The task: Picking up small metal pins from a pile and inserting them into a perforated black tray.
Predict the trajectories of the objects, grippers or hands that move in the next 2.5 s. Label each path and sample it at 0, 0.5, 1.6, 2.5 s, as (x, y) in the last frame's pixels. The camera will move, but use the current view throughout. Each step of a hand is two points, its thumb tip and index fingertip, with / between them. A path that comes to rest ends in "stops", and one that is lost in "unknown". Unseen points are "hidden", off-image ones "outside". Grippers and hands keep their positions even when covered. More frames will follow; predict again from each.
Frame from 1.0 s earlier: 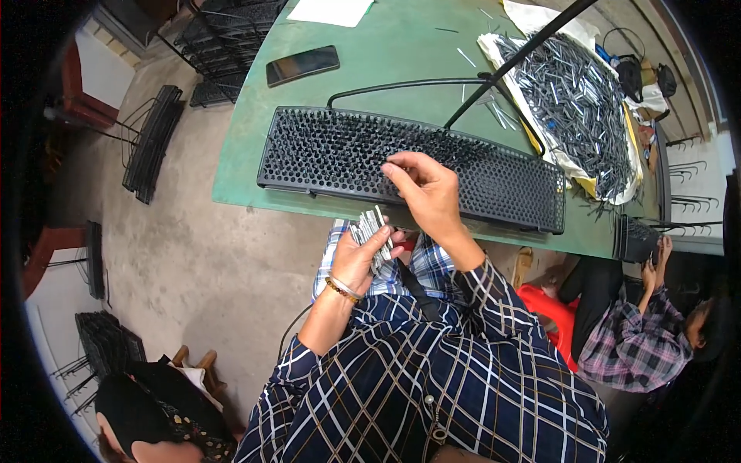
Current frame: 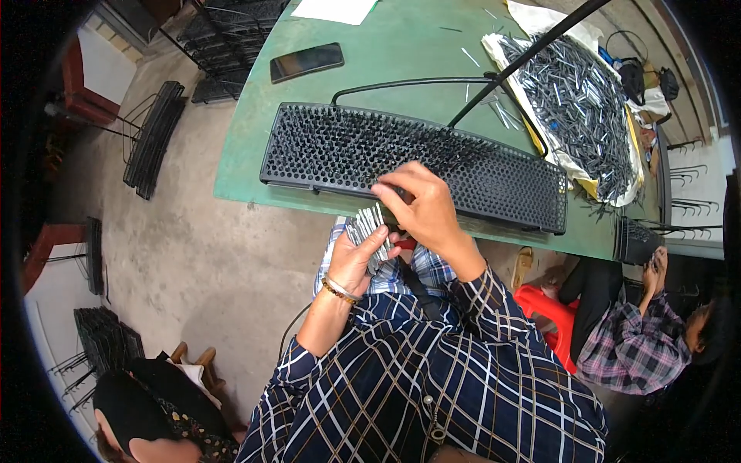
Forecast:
bundle of small metal pins: (368, 230) (380, 230) (392, 231) (390, 235)
left hand: (385, 229)/(386, 220) (396, 223)/(400, 219) (408, 227)/(416, 224) (405, 225)/(411, 225)
right hand: (380, 193)/(385, 181) (413, 180)/(413, 177) (408, 207)/(407, 205) (425, 168)/(427, 160)

